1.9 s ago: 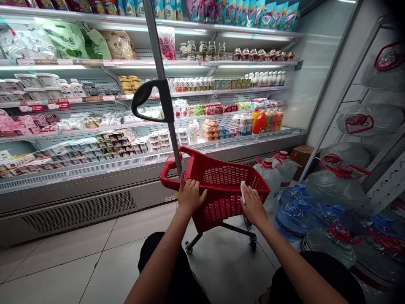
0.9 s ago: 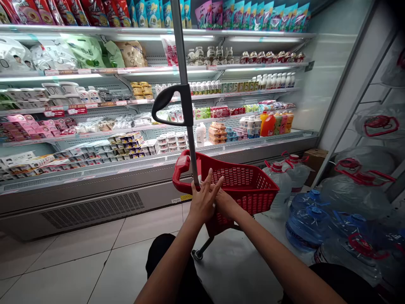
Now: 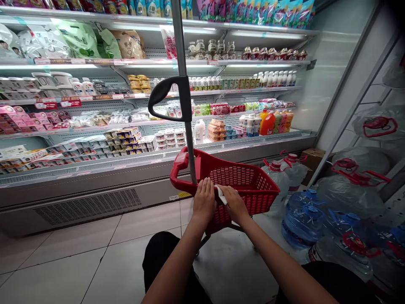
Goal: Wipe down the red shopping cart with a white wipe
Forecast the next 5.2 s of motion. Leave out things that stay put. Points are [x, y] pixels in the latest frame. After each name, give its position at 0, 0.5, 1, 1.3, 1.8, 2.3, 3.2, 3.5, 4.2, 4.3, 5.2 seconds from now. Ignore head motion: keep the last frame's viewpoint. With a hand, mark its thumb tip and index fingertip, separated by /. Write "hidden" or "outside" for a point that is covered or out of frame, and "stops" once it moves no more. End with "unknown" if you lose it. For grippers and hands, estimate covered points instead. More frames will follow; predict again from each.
red shopping cart: [228, 189] [228, 189] [228, 187] [229, 187] [229, 186] [228, 185] [231, 182] [233, 183] [236, 184] stops
white wipe: [221, 195] [217, 194] [251, 198] [231, 197] [236, 198] [261, 205] [240, 209] [253, 232] [268, 212] [273, 212] [244, 219]
left hand: [212, 196]/[212, 181] [213, 199]/[214, 181] [217, 201]/[220, 182] [224, 204]/[227, 185] [225, 206]/[228, 188] [232, 207]/[230, 188] [232, 208]/[238, 191] [235, 209]/[232, 191] [235, 208]/[234, 194] [235, 207]/[236, 193] [235, 207]/[229, 189]
right hand: [226, 199]/[217, 185] [224, 201]/[218, 184] [248, 202]/[245, 188] [232, 203]/[228, 187] [239, 204]/[236, 189] [259, 209]/[256, 195] [247, 216]/[241, 197] [262, 241]/[248, 217] [281, 226]/[266, 205] [285, 224]/[272, 203] [259, 236]/[243, 216]

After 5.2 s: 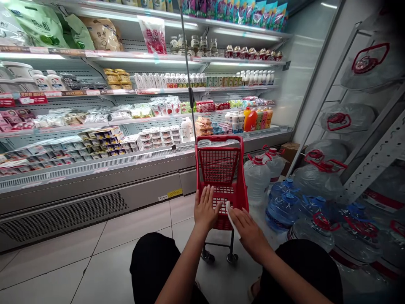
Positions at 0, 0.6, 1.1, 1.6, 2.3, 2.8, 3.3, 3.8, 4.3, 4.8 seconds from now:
white wipe: [229, 213] [227, 225] [224, 205] [230, 196] [221, 199] [246, 183] [261, 173] [256, 175] [245, 181] [222, 196]
left hand: [221, 202]/[214, 186] [226, 207]/[222, 191] [220, 202]/[212, 188] [211, 201]/[203, 187] [218, 203]/[212, 189] [219, 204]/[215, 189] [232, 205]/[226, 188] [233, 206]/[226, 187] [219, 206]/[213, 188] [209, 212]/[203, 190]
right hand: [243, 227]/[228, 210] [236, 224]/[220, 210] [235, 218]/[221, 204] [234, 202]/[222, 188] [228, 203]/[218, 190] [251, 194]/[241, 179] [264, 183]/[255, 168] [260, 184]/[250, 170] [252, 190]/[240, 176] [231, 203]/[218, 191]

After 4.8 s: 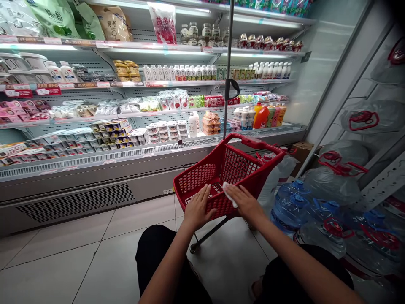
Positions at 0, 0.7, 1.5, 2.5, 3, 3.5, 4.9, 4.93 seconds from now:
red shopping cart: [225, 180] [223, 177] [224, 180] [228, 178] [228, 178] [228, 176] [237, 183] [238, 182]
white wipe: [229, 193] [225, 210] [242, 210] [261, 205] [253, 206] [250, 210] [227, 188] [226, 189]
left hand: [215, 208]/[210, 186] [222, 220]/[217, 193] [215, 214]/[214, 192] [236, 230]/[236, 206] [236, 217]/[236, 186] [249, 218]/[250, 191] [224, 195]/[228, 175] [223, 194]/[228, 175]
right hand: [238, 201]/[225, 188] [228, 215]/[217, 201] [240, 214]/[234, 199] [257, 207]/[256, 191] [255, 213]/[249, 197] [247, 211]/[244, 196] [227, 188]/[223, 176] [223, 188]/[219, 176]

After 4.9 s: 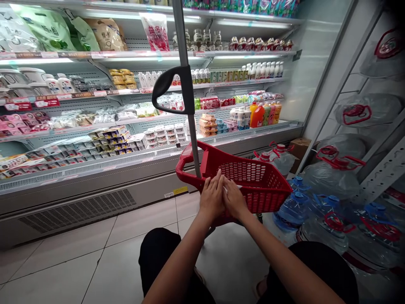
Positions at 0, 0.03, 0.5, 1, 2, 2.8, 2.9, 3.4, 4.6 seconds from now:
red shopping cart: [233, 183] [234, 183] [233, 186] [236, 188] [231, 185] [229, 185] [229, 184] [226, 182] [219, 180]
white wipe: [225, 189] [223, 190] [240, 193] [247, 193] [263, 193] [265, 195] [279, 201] [249, 211] [238, 216]
left hand: [221, 196]/[224, 176] [220, 195]/[224, 176] [213, 192]/[217, 171] [220, 190]/[219, 170] [217, 185]/[213, 170] [230, 193]/[229, 178] [229, 190]/[227, 176] [232, 194]/[227, 182] [223, 201]/[220, 187]
right hand: [224, 189]/[220, 177] [220, 189]/[216, 177] [240, 194]/[233, 183] [212, 188]/[206, 178] [253, 198]/[248, 182] [266, 200]/[259, 188] [276, 202]/[269, 190] [257, 226]/[246, 207] [243, 228]/[233, 210]

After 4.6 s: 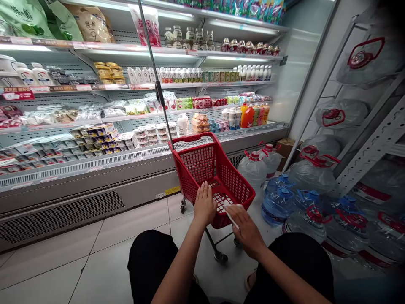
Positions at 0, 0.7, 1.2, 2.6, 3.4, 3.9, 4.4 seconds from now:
red shopping cart: [212, 179] [208, 182] [207, 186] [221, 181] [224, 181] [226, 181] [231, 180]
white wipe: [230, 214] [225, 217] [218, 198] [242, 179] [227, 191] [245, 181] [240, 180]
left hand: [216, 199]/[213, 186] [211, 201]/[202, 182] [206, 212]/[200, 191] [211, 208]/[210, 190] unknown
right hand: [235, 225]/[225, 208] [234, 230]/[219, 213] [231, 206]/[217, 197] [252, 191]/[238, 179] [234, 199]/[220, 190] [252, 190]/[237, 180] [252, 193]/[236, 182]

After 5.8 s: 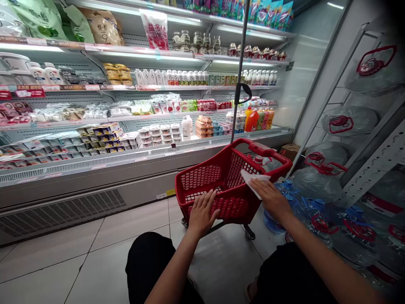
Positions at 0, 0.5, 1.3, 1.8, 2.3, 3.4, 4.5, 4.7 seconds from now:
red shopping cart: [230, 186] [227, 184] [227, 181] [221, 180] [218, 178] [217, 180] [218, 183] [221, 184]
white wipe: [252, 181] [259, 177] [264, 170] [219, 191] [222, 192] [232, 211] [253, 218] [264, 208]
left hand: [217, 209]/[216, 192] [221, 211]/[218, 192] [200, 206]/[198, 192] [202, 213]/[198, 195] [203, 210]/[203, 194] [218, 216]/[215, 195] [239, 231]/[238, 204] [234, 221]/[238, 199]
right hand: [264, 195]/[249, 181] [264, 193]/[255, 176] [266, 183]/[257, 169] [229, 201]/[217, 189] [224, 203]/[214, 190] [234, 225]/[226, 208] [252, 228]/[244, 211] [264, 218]/[259, 202]

